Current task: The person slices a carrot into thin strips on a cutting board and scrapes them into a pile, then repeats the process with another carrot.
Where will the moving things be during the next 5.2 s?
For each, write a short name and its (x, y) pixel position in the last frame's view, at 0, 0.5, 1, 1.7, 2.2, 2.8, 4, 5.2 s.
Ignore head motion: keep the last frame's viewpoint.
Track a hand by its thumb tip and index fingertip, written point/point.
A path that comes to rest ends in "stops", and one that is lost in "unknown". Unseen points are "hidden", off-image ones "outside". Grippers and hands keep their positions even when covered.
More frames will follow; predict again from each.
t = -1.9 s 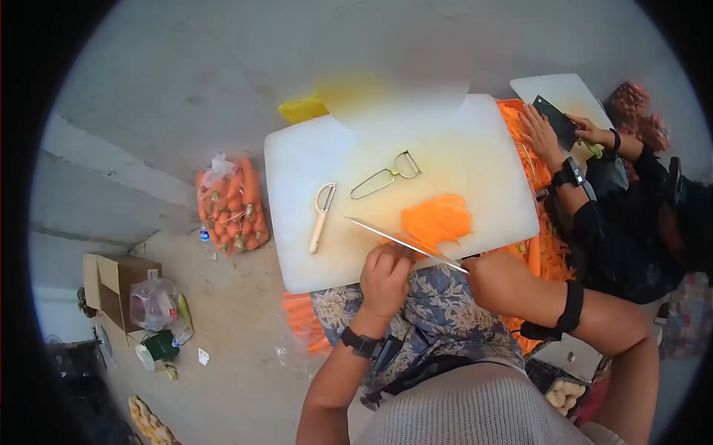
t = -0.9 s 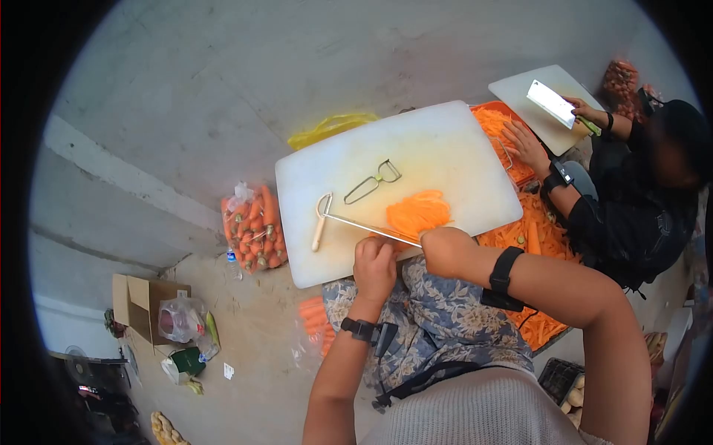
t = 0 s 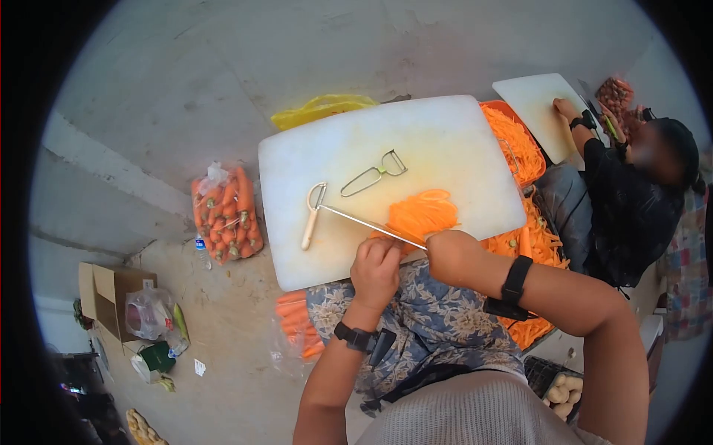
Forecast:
steel cleaver: (377, 227) (377, 224) (383, 218) (387, 241) (395, 243) (374, 230) (417, 233) (467, 194)
peeled carrot piece: (389, 239) (390, 239) (394, 242) (394, 245) (391, 240) (396, 240) (402, 243) (340, 230)
left hand: (400, 253)/(399, 244) (400, 251)/(399, 239) (400, 255)/(399, 243) (401, 257)/(401, 247) (397, 256)/(397, 247) (395, 255)/(400, 246) (400, 260)/(398, 234) (421, 256)/(415, 217)
right hand: (435, 257)/(439, 256) (430, 255)/(430, 251) (432, 250)/(438, 250) (454, 270)/(456, 267) (468, 280)/(465, 271) (444, 268)/(441, 263) (462, 265)/(472, 266) (502, 232)/(508, 233)

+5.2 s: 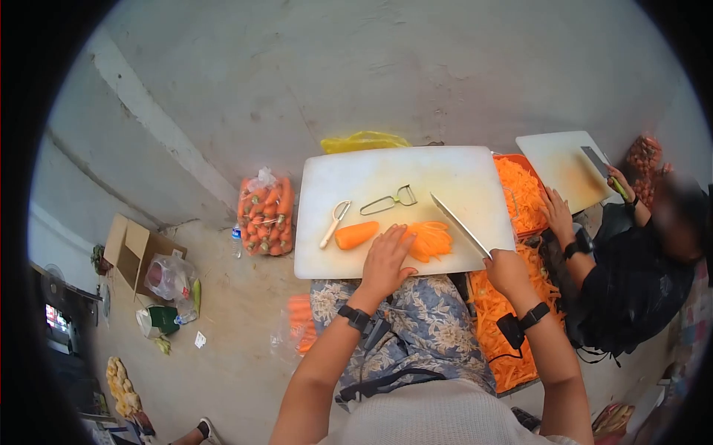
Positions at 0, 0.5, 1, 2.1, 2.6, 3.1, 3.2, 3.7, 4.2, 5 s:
steel cleaver: (460, 226) (459, 235) (476, 224) (477, 223) (462, 225) (449, 231) (447, 227) (436, 231) (436, 226) (433, 231)
left hand: (413, 266)/(411, 233) (437, 256)/(428, 225) (439, 264)/(436, 226) (443, 257)/(435, 232) (434, 252)/(428, 229) (435, 259)/(430, 236) (434, 258)/(429, 235) (434, 255)/(428, 235) stops
right hand: (485, 260)/(493, 263) (486, 266)/(492, 270) (491, 261)/(496, 262) (491, 262)/(495, 266) (487, 260)/(491, 262) (478, 263)/(486, 267) (476, 259)/(483, 264) (469, 256)/(479, 260) (470, 251)/(482, 257) (467, 255)/(477, 259)

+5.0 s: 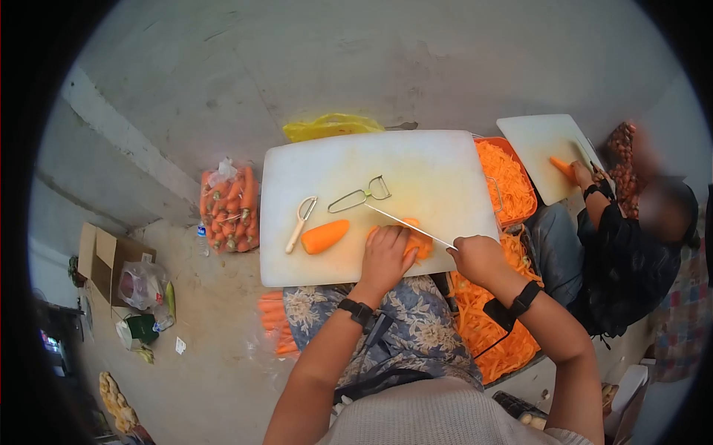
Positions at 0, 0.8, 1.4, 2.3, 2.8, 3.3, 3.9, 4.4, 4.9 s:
steel cleaver: (411, 226) (425, 221) (415, 218) (412, 215) (408, 218) (404, 212) (405, 207) (405, 226) (418, 235)
right hand: (451, 253)/(460, 256) (459, 256)/(469, 259) (451, 255)/(461, 260) (445, 249)/(455, 253) (445, 251)/(453, 254) (436, 248)/(445, 249) (436, 241)/(446, 243) (449, 257)/(456, 259) (470, 267)/(474, 265)

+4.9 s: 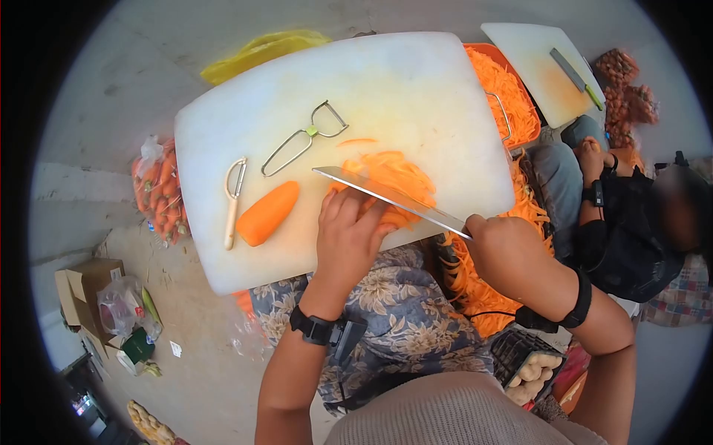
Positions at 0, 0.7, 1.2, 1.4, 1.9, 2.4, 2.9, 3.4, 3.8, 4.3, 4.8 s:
steel cleaver: (392, 199) (398, 194) (395, 187) (392, 180) (378, 168) (372, 175) (378, 189) (375, 176) (356, 178) (371, 176) (378, 187)
right hand: (475, 244)/(481, 241) (481, 239)/(492, 232) (483, 223)/(489, 219) (468, 214)/(476, 211) (457, 208)/(466, 206) (447, 208)/(458, 208) (457, 219)/(470, 217) (445, 217)/(456, 216) (447, 224)/(444, 216) (437, 217)/(453, 216) (449, 227)/(463, 228)

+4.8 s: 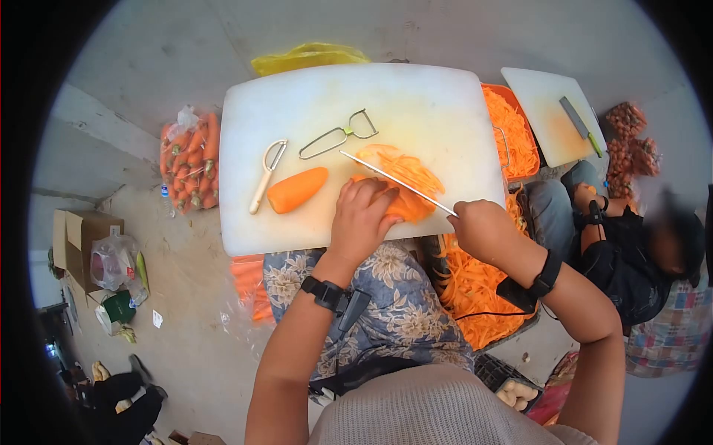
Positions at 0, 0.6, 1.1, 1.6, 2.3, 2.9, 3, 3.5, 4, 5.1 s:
steel cleaver: (399, 182) (398, 163) (396, 183) (389, 176) (381, 174) (395, 180) (397, 185) (379, 174) (395, 182) (383, 182)
right hand: (451, 222)/(462, 225) (445, 211)/(457, 216) (446, 221)/(460, 223) (437, 215)/(449, 220) (432, 213)/(442, 215) (443, 221)/(456, 228) (445, 223)/(459, 229) (429, 214)/(439, 217) (442, 224)/(454, 227) (433, 225)/(447, 231)

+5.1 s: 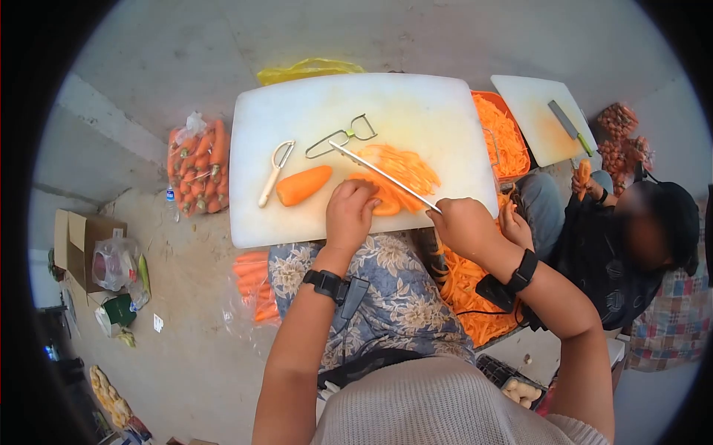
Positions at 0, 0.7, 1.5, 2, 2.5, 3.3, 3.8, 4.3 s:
steel cleaver: (384, 176) (373, 169) (380, 181) (373, 160) (380, 155) (402, 181) (403, 172) (433, 193)
pile of carrot slices: (396, 179) (395, 178) (392, 178) (395, 180) (392, 185) (399, 184) (407, 189) (407, 185)
left hand: (374, 200)/(374, 191) (377, 201)/(375, 190) (377, 202)/(374, 192) (374, 201)/(371, 192) (375, 228)/(366, 198) (374, 210)/(370, 182) (393, 224)/(391, 204) (398, 223)/(397, 202)
right hand: (431, 214)/(444, 220) (418, 207)/(427, 212) (430, 216)/(439, 218) (410, 203)/(424, 207) (412, 199)/(419, 201) (443, 223)/(450, 224) (435, 218)/(443, 220) (467, 237)/(476, 242)

